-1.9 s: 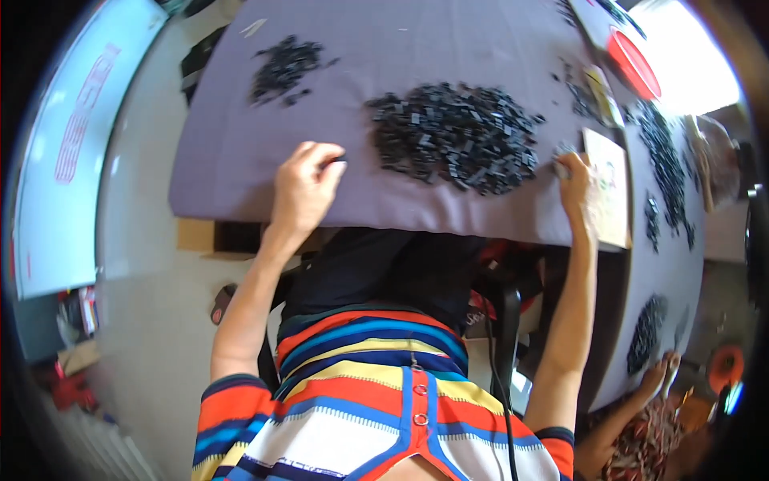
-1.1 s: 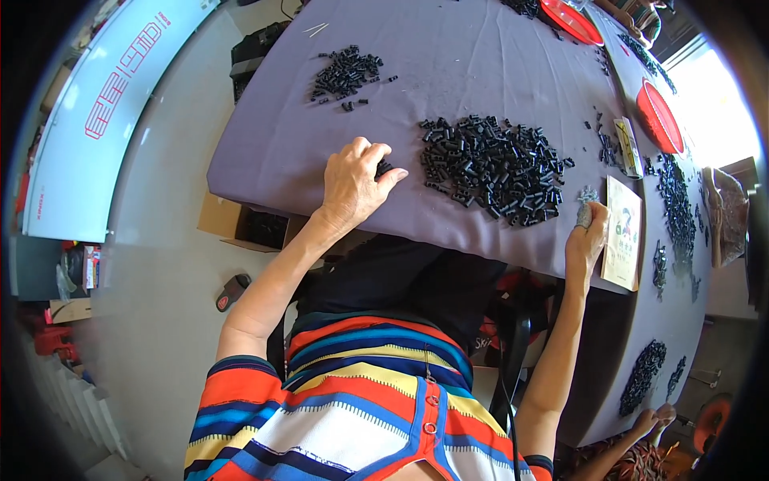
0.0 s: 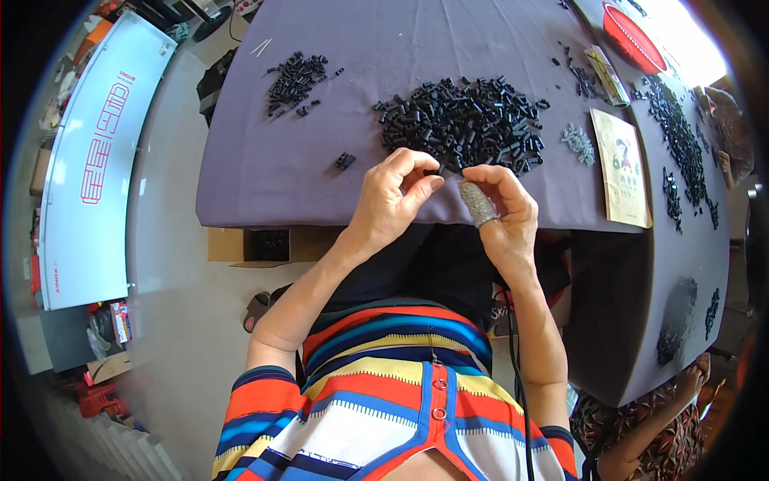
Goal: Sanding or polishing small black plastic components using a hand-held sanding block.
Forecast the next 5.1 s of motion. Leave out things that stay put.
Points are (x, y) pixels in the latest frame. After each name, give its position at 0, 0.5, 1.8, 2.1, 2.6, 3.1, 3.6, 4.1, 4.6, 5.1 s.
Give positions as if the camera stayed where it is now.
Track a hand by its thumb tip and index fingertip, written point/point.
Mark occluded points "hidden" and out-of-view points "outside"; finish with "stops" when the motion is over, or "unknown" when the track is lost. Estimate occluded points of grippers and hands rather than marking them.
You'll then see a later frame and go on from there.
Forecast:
small black plastic tube: (433, 172) (439, 193) hidden (397, 198) (374, 183) (368, 184) (396, 180) (421, 189) (421, 188) (421, 196)
small black plastic cap: hidden hidden hidden hidden hidden hidden (422, 186) (434, 195) (430, 198) (429, 202)
left hand: (436, 181)/(431, 170) (437, 195)/(443, 185) (416, 201)/(422, 196) (384, 193)/(391, 189) (362, 181)/(368, 174) (359, 181)/(364, 174) (382, 182)/(390, 166) (413, 194)/(417, 174) (416, 195)/(417, 173) (416, 201)/(417, 179)
right hand: (471, 201)/(467, 173) (457, 208)/(454, 189) (429, 213)/(434, 210) (434, 205)/(425, 194) (394, 100)/(387, 99) (382, 101)/(380, 98) (433, 203)/(424, 182) (437, 207)/(441, 199) (434, 214)/(439, 204) (441, 212)/(436, 202)

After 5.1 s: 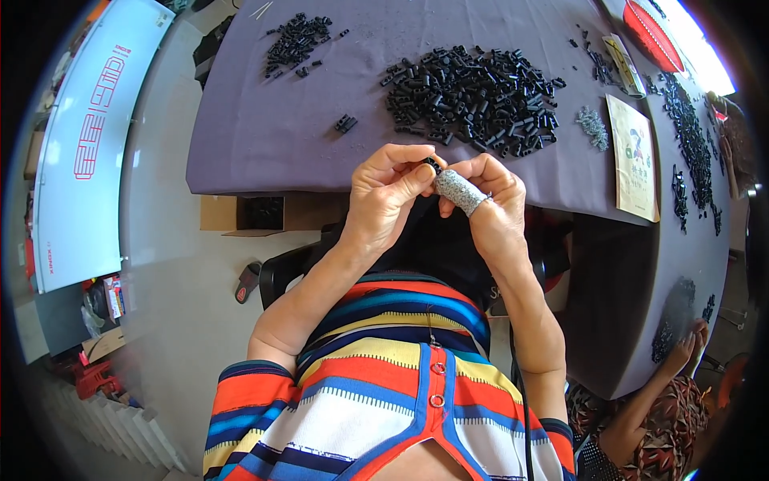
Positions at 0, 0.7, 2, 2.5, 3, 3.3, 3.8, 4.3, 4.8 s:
left hand: (423, 169)/(426, 145) (419, 158)/(420, 127) (396, 160)/(394, 147) (360, 128)/(360, 116) (364, 127)/(362, 117) (369, 123)/(364, 113) (366, 98)/(367, 98) (431, 69)/(426, 63) (438, 77)/(437, 75)
right hand: (448, 183)/(444, 171) (430, 189)/(445, 166) (425, 199)/(437, 152) (575, 150)/(577, 147) (589, 130)/(579, 120) (588, 131)/(582, 120) (566, 144)/(563, 125) (546, 153)/(545, 132) (524, 153)/(526, 132)

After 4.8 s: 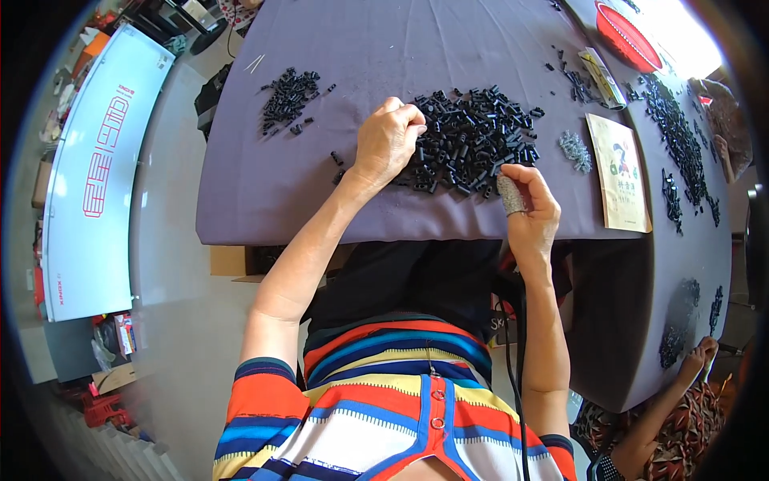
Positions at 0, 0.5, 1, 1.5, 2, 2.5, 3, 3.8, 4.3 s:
small black plastic tube: hidden hidden hidden (471, 176) (447, 183) (444, 190) (437, 190) hidden hidden
left hand: (421, 125)/(420, 122) (433, 127)/(433, 118) (435, 128)/(431, 124) (467, 176)/(473, 165) (439, 186)/(444, 168) (445, 195)/(444, 178) (440, 199)/(441, 178) (433, 216)/(441, 208) (426, 227)/(430, 216)
right hand: (506, 190)/(506, 170) (496, 198)/(491, 174) (492, 200)/(487, 176) (479, 200)/(482, 179) (466, 213)/(465, 189) (463, 218)/(460, 189) (465, 212)/(462, 189) (458, 224)/(453, 202) (428, 225)/(431, 205)

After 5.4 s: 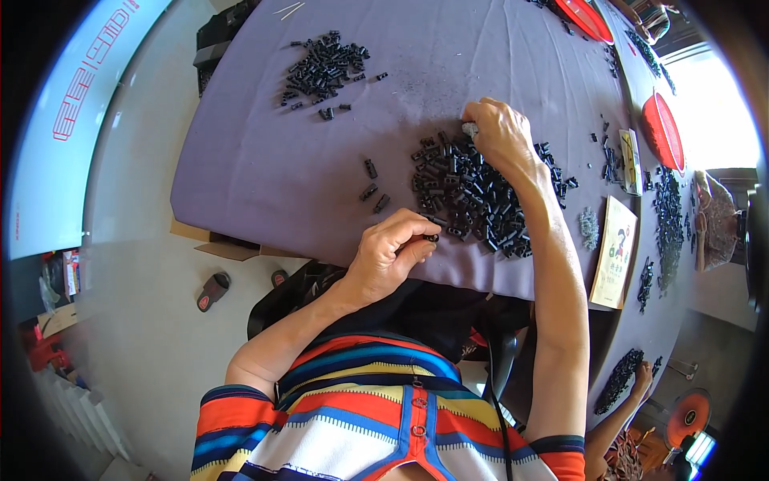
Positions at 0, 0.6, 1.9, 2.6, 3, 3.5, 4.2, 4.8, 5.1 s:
small black plastic tube: (430, 238) (432, 231) (458, 260) (459, 259) (460, 264) (453, 258) (453, 278) hidden hidden
small black plastic cap: hidden hidden (465, 268) (464, 269) (459, 271) (454, 272) (454, 286) hidden hidden
left hand: (429, 245)/(437, 233) (434, 241)/(442, 224) (451, 260)/(461, 244) (454, 263)/(462, 248) (455, 266)/(461, 251) (449, 257)/(451, 225) (444, 276)/(451, 237) (418, 240)/(418, 231) (367, 173)/(370, 167)
right hand: (478, 122)/(471, 120) (480, 238)/(482, 226) (473, 287)/(475, 278) (466, 288)/(472, 281) (470, 288)/(473, 280) (453, 281)/(476, 266) (441, 292)/(457, 275) (438, 292)/(461, 256) (486, 266)/(495, 248)

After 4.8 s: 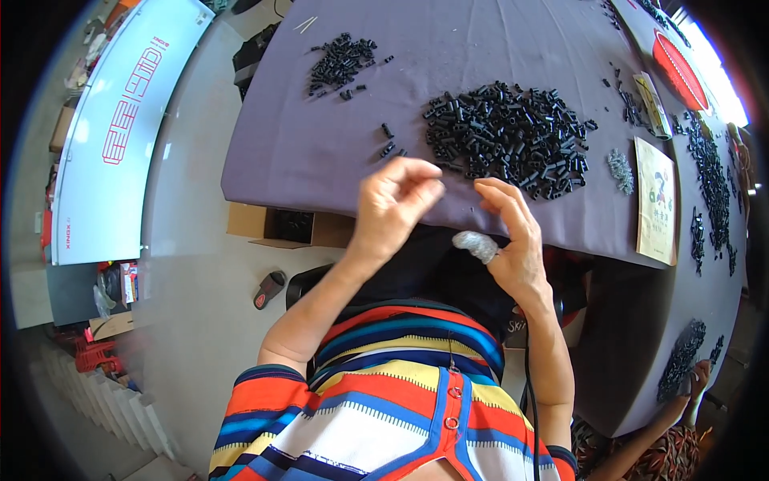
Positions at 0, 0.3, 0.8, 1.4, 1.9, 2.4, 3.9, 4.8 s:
left hand: (435, 184)/(434, 176) (386, 137)/(386, 131) (400, 143)/(398, 134) (410, 151)/(406, 148) (412, 151)/(407, 146) (414, 149)/(411, 146) (493, 103)/(491, 92) (500, 179)/(505, 167)
right hand: (462, 236)/(477, 192) (512, 210)/(515, 187) (618, 189)/(617, 178) (607, 173)/(600, 161) (611, 173)/(605, 161) (609, 168)/(603, 155) (550, 208)/(551, 189) (522, 215)/(526, 195)

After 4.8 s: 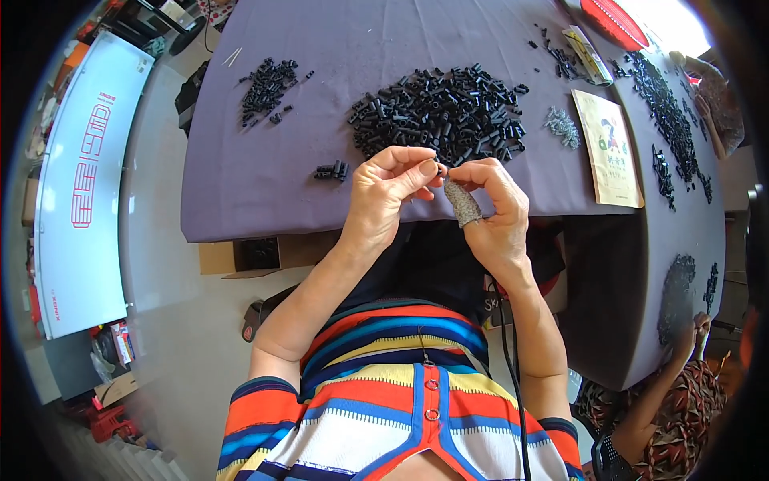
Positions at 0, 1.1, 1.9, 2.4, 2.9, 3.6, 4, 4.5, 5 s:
small black plastic tube: (436, 165) (389, 188) (376, 183) (399, 181) (409, 187) (377, 174) (377, 181) (376, 183) (371, 177)
left hand: (428, 165)/(432, 152) (375, 179)/(380, 169) (362, 180)/(367, 173) (383, 180)/(389, 168) (395, 186)/(397, 173) (361, 172)/(358, 155) (365, 181)/(367, 166) (366, 183)/(367, 170) (358, 177)/(362, 162)
right hand: (459, 195)/(456, 174) (386, 121)/(373, 115) (393, 117)/(374, 100) (431, 193)/(430, 176) (440, 206)/(438, 186) (426, 105)/(417, 92) (379, 93)/(366, 94) (373, 95)/(365, 94) (400, 193)/(395, 177)

